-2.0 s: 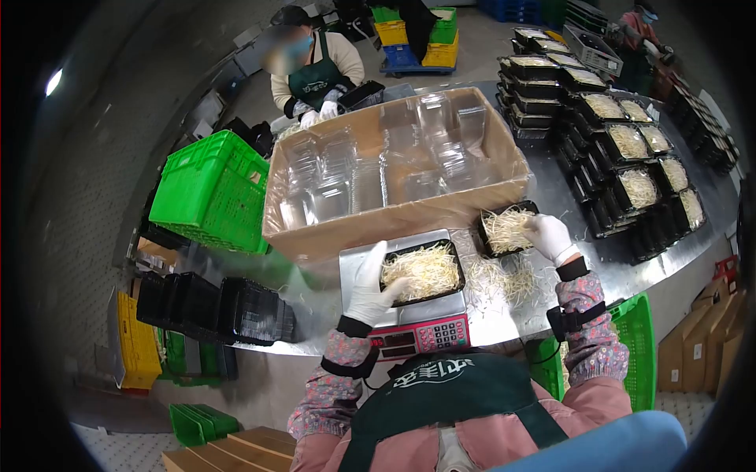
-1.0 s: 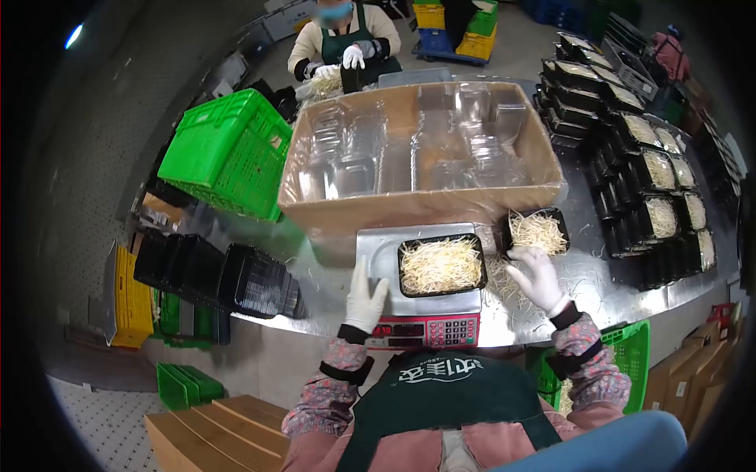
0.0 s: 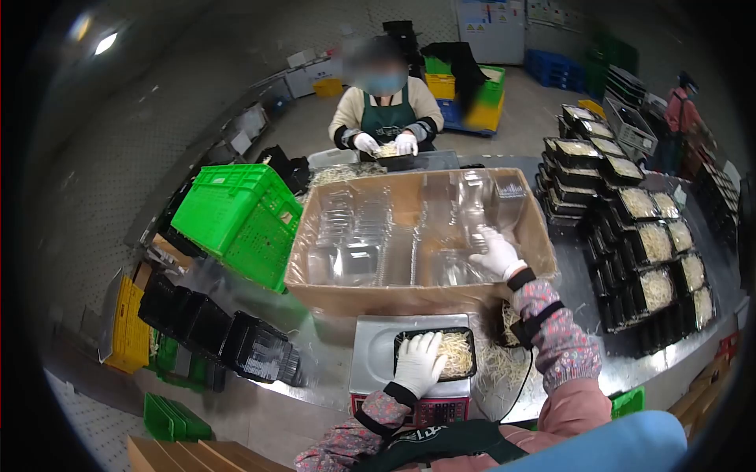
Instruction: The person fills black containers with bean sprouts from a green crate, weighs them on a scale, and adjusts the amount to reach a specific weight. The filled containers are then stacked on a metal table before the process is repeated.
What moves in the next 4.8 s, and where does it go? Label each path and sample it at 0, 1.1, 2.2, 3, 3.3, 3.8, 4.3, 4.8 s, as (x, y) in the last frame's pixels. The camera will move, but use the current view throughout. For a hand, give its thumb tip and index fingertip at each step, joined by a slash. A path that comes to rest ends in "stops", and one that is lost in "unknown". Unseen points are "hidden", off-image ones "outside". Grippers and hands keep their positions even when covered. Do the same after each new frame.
black tray of bean sprouts: (436, 354) (436, 354) (433, 355) (427, 352) (422, 348) (413, 348) (582, 312) (665, 280)
clear plastic lid: hidden (504, 258) (434, 348) (428, 347) (422, 344) (410, 345) (577, 309) (663, 279)
left hand: (443, 358)/(438, 335) (439, 357)/(432, 334) (400, 334)/(401, 328) (398, 370)/(391, 372) (395, 366)/(401, 375) (414, 364)/(423, 373) (475, 357)/(478, 358) (496, 338)/(491, 327)
right hand: (474, 261)/(480, 228) (526, 261)/(524, 251) (466, 334)/(470, 332) (461, 364)/(471, 363) (449, 350)/(463, 348) (403, 335)/(411, 318) (609, 326)/(614, 319) (680, 292)/(682, 302)

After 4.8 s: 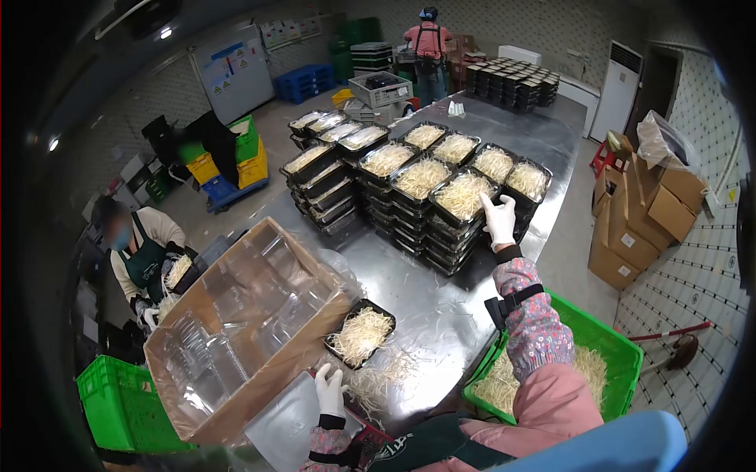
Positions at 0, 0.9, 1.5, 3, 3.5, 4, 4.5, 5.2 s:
black tray of bean sprouts: (360, 334) (361, 333) (332, 385) (307, 416) (305, 415) (305, 415) (297, 420) (297, 420)
handful of bean sprouts: hidden hidden hidden hidden (538, 341) (552, 320) (298, 389) (292, 409)
left hand: (338, 373)/(329, 365) (348, 356)/(338, 351) (325, 407)/(316, 400) (302, 416)/(293, 403) (300, 414)/(292, 403) (302, 415)/(291, 403) (263, 441)/(247, 432) (263, 439)/(244, 425)
right hand: (481, 197)/(495, 199) (459, 208)/(461, 184) (346, 413)/(325, 381) (545, 337)/(557, 329) (522, 349)/(536, 344) (545, 330)/(543, 323) (315, 394)/(305, 381) (310, 394)/(287, 371)

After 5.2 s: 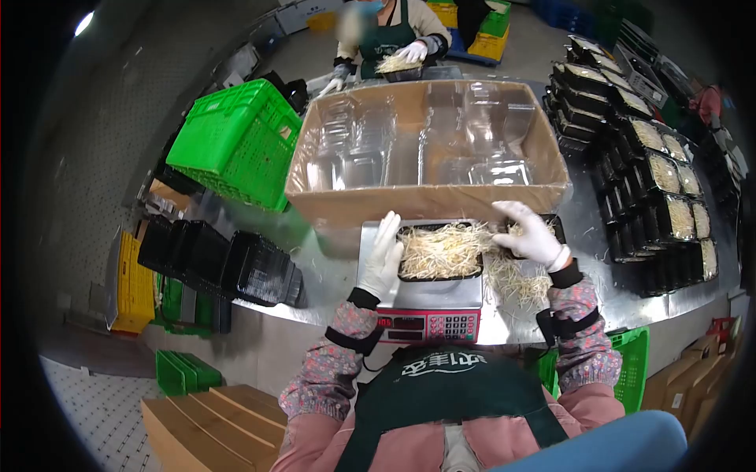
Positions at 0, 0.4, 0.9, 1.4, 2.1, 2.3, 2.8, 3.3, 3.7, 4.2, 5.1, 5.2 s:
black tray of bean sprouts: (441, 251) (441, 251) (441, 251) (441, 251) (441, 251) (441, 251) (441, 251) (441, 251) (441, 251) (441, 251) (457, 259) (450, 260)
clear plastic lid: hidden hidden hidden hidden hidden hidden hidden hidden hidden hidden (541, 155) (524, 176)
handful of bean sprouts: hidden (465, 239) (514, 219) hidden hidden hidden hidden hidden hidden hidden hidden hidden
pinch of bean sprouts: hidden hidden hidden hidden hidden hidden (539, 232) (487, 214) hidden hidden hidden hidden
left hand: (399, 245)/(395, 218) (442, 261)/(439, 233) (446, 259)/(444, 230) (377, 242)/(367, 224) (427, 259)/(421, 233) (445, 256)/(445, 242) (447, 255)/(447, 238) (397, 242)/(398, 223) (419, 253)/(411, 228) (453, 272)/(453, 238) (444, 270)/(427, 224) (428, 253)/(402, 218)
right hand: (496, 240)/(495, 205) (475, 260)/(468, 224) (527, 227)/(529, 219) (495, 231)/(505, 203) (466, 241)/(464, 216) (438, 261)/(448, 232) (532, 248)/(537, 244) (496, 226)/(498, 222) (473, 234)/(464, 211) (448, 250)/(457, 223) (559, 145)/(559, 137) (550, 174)/(547, 167)

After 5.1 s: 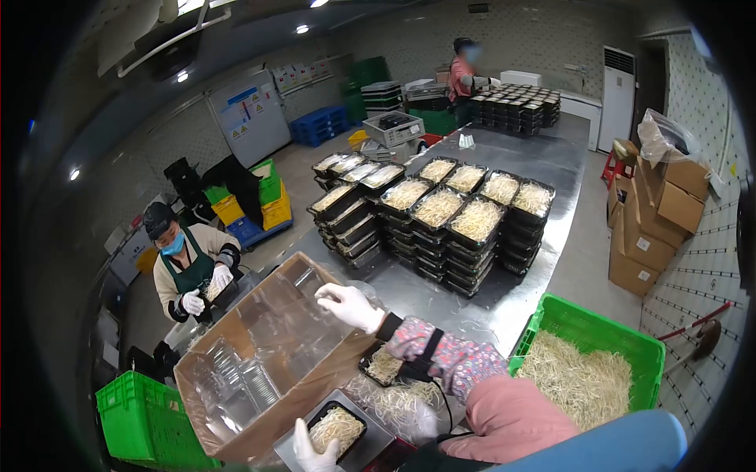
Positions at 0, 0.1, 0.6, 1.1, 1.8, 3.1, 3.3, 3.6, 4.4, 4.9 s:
black tray of bean sprouts: (334, 432) (330, 436) (329, 437) (334, 442) (337, 441) (500, 305) (486, 316) (490, 311) (500, 290) (500, 290)
black tray of bean sprouts: (437, 208) (437, 208) (437, 208) (437, 208) (437, 208) (437, 208) (437, 208) (437, 208) (438, 207) (363, 287)
clear plastic lid: (317, 327) (311, 358) (320, 431) (334, 439) (337, 440) (496, 306) (482, 317) (490, 310) (500, 289) (500, 289)
clear plastic lid: (437, 206) (437, 206) (437, 206) (437, 206) (437, 206) (437, 206) (437, 206) (437, 206) (438, 206) (363, 286)
left hand: (335, 443)/(296, 425) (309, 445)/(277, 434) (293, 441)/(288, 437) (305, 455)/(303, 449) (306, 453)/(303, 449) (361, 418)/(358, 405) (366, 408)/(366, 397) (356, 405)/(358, 395) (349, 424)/(349, 414) (326, 411)/(327, 393)
right hand: (322, 308)/(319, 301) (326, 340)/(322, 336) (326, 404)/(328, 398) (331, 415)/(333, 408) (324, 410)/(332, 409) (507, 311)/(509, 306) (496, 318)/(496, 313) (506, 315)/(506, 314) (432, 218)/(423, 226) (395, 312)/(386, 316)

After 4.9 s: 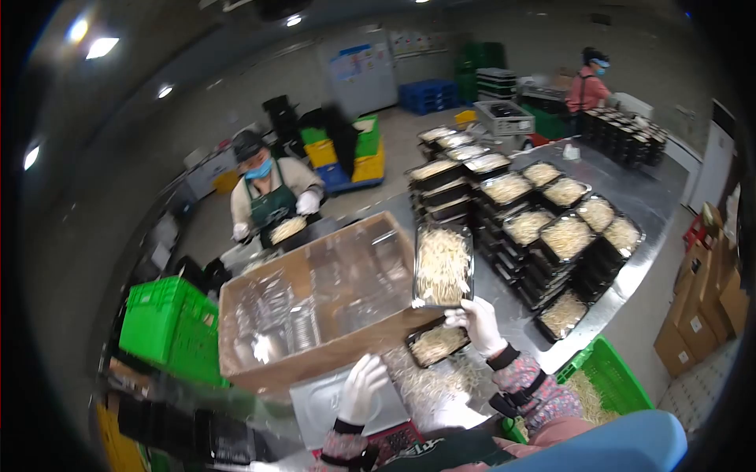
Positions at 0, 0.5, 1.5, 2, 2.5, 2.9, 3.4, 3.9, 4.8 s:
black tray of bean sprouts: (443, 267) (342, 393) (341, 428) (340, 410) (349, 410) stops
black plastic tray: hidden hidden hidden hidden hidden hidden (196, 431) (260, 432) (289, 416)
clear plastic lid: (443, 265) (339, 393) (338, 426) (334, 412) (337, 387) hidden hidden hidden hidden
handful of bean sprouts: hidden hidden hidden hidden hidden hidden hidden (328, 409) (292, 419)
left hand: (360, 373)/(368, 357) (318, 407)/(337, 380) (342, 433)/(336, 410) (347, 428)/(300, 409) (346, 440)/(315, 418) (236, 442)/(213, 436) (214, 448)/(209, 444) (274, 461)/(269, 452) (296, 442)/(297, 434)
right hand: (465, 301)/(455, 302) (369, 391)/(377, 381) (314, 425)/(329, 428) (315, 433)/(323, 429) (350, 386)/(357, 386) (507, 339)/(511, 339) (350, 419)/(331, 391) (340, 418)/(321, 402) (297, 417)/(278, 398)

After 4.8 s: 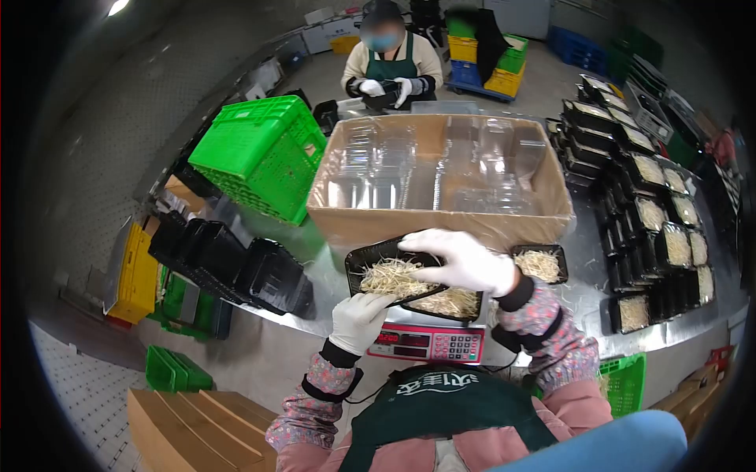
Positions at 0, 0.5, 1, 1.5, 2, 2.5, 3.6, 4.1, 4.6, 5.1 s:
black plastic tray: (395, 273) (333, 300) (342, 300) (342, 300) (342, 300) (325, 294) (558, 266) (540, 262) (561, 267) (593, 344)
handful of bean sprouts: (393, 278) (335, 302) (343, 302) (343, 302) (343, 302) (327, 295) hidden hidden hidden hidden
handful of bean sprouts: hidden hidden hidden hidden hidden hidden hidden hidden (584, 423) (618, 343)
left hand: (384, 307)/(392, 298) (340, 322)/(335, 308) (435, 297)/(437, 277) (432, 295)/(431, 273) (313, 327)/(292, 326) (313, 322)/(304, 315) (527, 277)/(528, 261) (516, 264)/(508, 250) (528, 271)/(532, 253) (565, 330)/(580, 314)
right hand: (420, 276)/(408, 246) (508, 257)/(506, 249) (453, 314)/(455, 289) (485, 320)/(514, 286) (486, 280)/(489, 252) (494, 302)/(497, 297) (655, 348)/(654, 341) (549, 441)/(572, 425) (579, 425)/(584, 418) (618, 357)/(626, 336)

